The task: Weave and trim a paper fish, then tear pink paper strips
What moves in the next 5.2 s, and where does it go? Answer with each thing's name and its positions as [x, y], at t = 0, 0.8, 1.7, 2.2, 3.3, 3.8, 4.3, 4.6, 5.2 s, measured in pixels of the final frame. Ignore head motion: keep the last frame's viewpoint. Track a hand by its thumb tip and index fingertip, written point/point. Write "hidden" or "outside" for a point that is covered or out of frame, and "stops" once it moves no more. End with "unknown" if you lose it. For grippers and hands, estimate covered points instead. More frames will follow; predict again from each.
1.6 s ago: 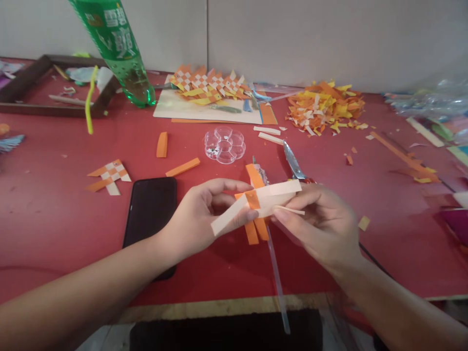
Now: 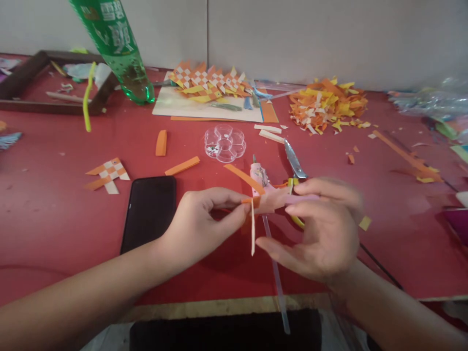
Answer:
orange and cream woven paper strips: [260, 203] [264, 213] [262, 220] [261, 220] [257, 222] [257, 213] [259, 212] [259, 211] [257, 209]
left hand: [249, 208]/[253, 207] [256, 214]/[255, 221] [256, 213]/[256, 222] [257, 215]/[255, 222] [249, 201]/[245, 230] [255, 208]/[250, 224] [259, 212]/[253, 226] [256, 215]/[257, 225] [254, 210]/[256, 220]
right hand: [257, 230]/[284, 210] [284, 207]/[286, 213] [279, 211]/[289, 217] [277, 211]/[283, 211] [277, 209]/[284, 207] [274, 210]/[290, 190] [277, 199]/[285, 200] [276, 203]/[278, 198] [272, 212]/[276, 217]

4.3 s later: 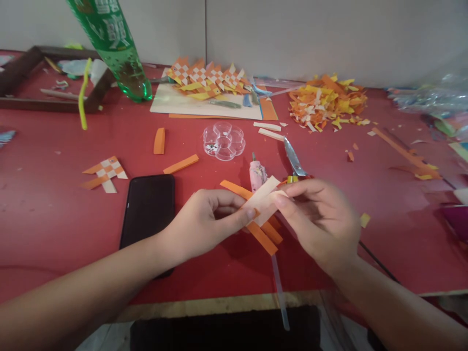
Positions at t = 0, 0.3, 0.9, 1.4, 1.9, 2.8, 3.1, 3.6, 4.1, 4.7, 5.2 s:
orange and cream woven paper strips: [258, 211] [258, 209] [256, 207] [254, 198] [257, 196] [260, 207] [259, 207] [260, 204] [260, 204] [227, 171] [226, 170]
pink hot glue gun: [258, 176] [258, 176] [258, 176] [258, 176] [258, 176] [258, 176] [258, 176] [258, 176] [258, 176] [267, 193] [329, 187]
left hand: [258, 210]/[253, 224] [255, 213]/[256, 223] [254, 208]/[256, 218] [253, 202]/[258, 218] [257, 199]/[251, 209] [262, 211]/[255, 219] [260, 211]/[253, 221] [259, 210]/[257, 205] [257, 204]/[252, 205] [223, 167]/[221, 165] [221, 169]/[221, 159]
right hand: [276, 197]/[284, 198] [276, 200]/[277, 195] [271, 210]/[275, 215] [254, 225]/[252, 233] [274, 239]/[263, 240] [271, 208]/[286, 187] [269, 211]/[284, 187] [270, 205]/[287, 187] [267, 207]/[282, 188] [286, 203]/[274, 186] [295, 201]/[290, 194]

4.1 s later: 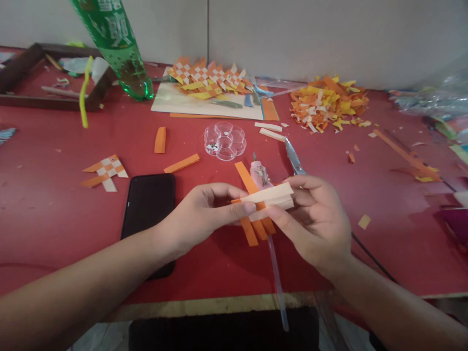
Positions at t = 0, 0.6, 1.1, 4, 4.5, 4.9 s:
orange and cream woven paper strips: [260, 205] [228, 171] [227, 170] [228, 171] [225, 168] [235, 178]
pink hot glue gun: [261, 177] [268, 193] [330, 188] [292, 213] [292, 208] [270, 196]
left hand: [258, 204]/[252, 206] [224, 167]/[222, 165] [222, 169]/[222, 159] [224, 171]/[226, 163] [217, 167]/[217, 158] [229, 175]/[230, 166]
right hand: [268, 207]/[283, 189] [286, 203]/[275, 186] [295, 202]/[291, 195] [289, 212]/[285, 217] [289, 211]/[295, 218] [289, 204]/[282, 187]

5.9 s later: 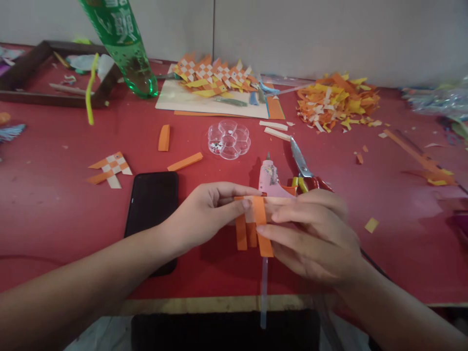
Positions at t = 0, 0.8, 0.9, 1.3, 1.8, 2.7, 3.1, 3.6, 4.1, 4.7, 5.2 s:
orange and cream woven paper strips: [255, 214] [258, 203] [259, 203] [259, 197] [261, 200] [265, 204] [269, 211] [268, 220] [274, 208] [268, 205] [267, 207]
left hand: [257, 202]/[266, 195] [253, 195]/[252, 191] [253, 195]/[251, 191] [252, 193]/[251, 185] [252, 190]/[256, 195] [257, 197]/[260, 201] [266, 213]/[267, 216] [271, 222]/[257, 237] [264, 216]/[269, 218] [260, 221]/[252, 222] [259, 219]/[252, 221]
right hand: [267, 229]/[262, 232] [268, 217]/[272, 215] [269, 212]/[274, 215] [276, 212]/[282, 209] [280, 206]/[284, 198] [280, 207]/[279, 212] [272, 213]/[272, 221] [266, 224]/[258, 236] [276, 213]/[274, 216] [264, 223]/[256, 212] [269, 222]/[258, 218]

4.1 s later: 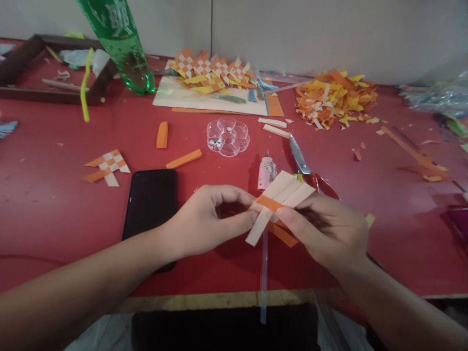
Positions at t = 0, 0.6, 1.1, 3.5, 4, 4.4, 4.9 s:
orange and cream woven paper strips: [273, 205] [268, 201] [266, 203] [235, 174] [237, 173] [247, 182] [261, 206]
pink hot glue gun: [267, 175] [267, 175] [267, 175] hidden [293, 193] [276, 199] [261, 180]
left hand: [264, 213]/[269, 214] [260, 217]/[252, 219] [259, 216]/[251, 218] [231, 173]/[232, 177] [231, 171]/[227, 172] [243, 182]/[237, 170] [259, 213]/[257, 197]
right hand: [276, 209]/[273, 212] [263, 220]/[255, 209] [269, 219]/[258, 214] unknown

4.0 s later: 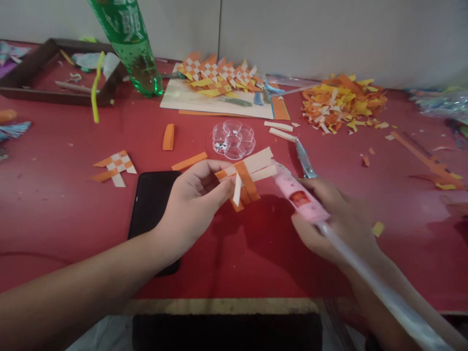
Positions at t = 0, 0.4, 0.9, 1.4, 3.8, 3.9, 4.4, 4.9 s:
orange and cream woven paper strips: [244, 176] [254, 186] [268, 211] [271, 217] [233, 170] [232, 171] stops
pink hot glue gun: [300, 198] [282, 204] [268, 184] [268, 184] [364, 187] [370, 177] stops
scissors with yellow and red handles: [309, 171] [309, 171] [309, 171] [309, 171] [309, 171] [309, 171] [312, 195] hidden
left hand: [238, 175]/[234, 175] [250, 186]/[244, 173] [266, 218]/[264, 201] [271, 221]/[268, 205] [243, 174]/[238, 173] [244, 175]/[239, 175] [241, 177]/[236, 176] [241, 176]/[238, 182]
right hand: [302, 208]/[296, 193] [298, 210]/[297, 194] [276, 225]/[302, 216] [292, 211]/[296, 218] [385, 183]/[368, 171] [336, 202]/[338, 194] [315, 232]/[322, 224] unknown

